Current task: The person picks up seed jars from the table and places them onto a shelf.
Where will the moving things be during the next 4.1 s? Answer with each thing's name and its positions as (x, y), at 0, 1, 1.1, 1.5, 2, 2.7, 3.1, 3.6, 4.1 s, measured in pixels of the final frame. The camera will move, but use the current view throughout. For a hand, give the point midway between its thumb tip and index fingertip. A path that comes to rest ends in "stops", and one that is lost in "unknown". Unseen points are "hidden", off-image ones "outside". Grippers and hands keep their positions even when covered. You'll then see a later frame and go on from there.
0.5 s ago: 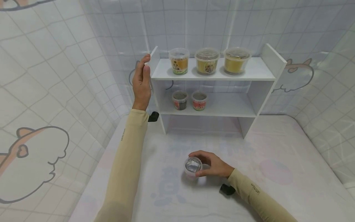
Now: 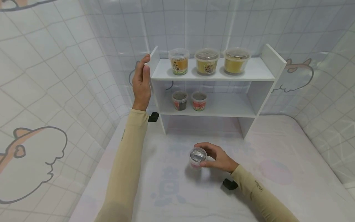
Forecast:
small clear seed jar with red label and foil lid: (198, 157) (210, 137) (211, 135) (216, 128) (219, 120) (223, 106) (221, 102) stops
right hand: (194, 156) (208, 135) (210, 133) (215, 125) (218, 116) (220, 102) (218, 96) stops

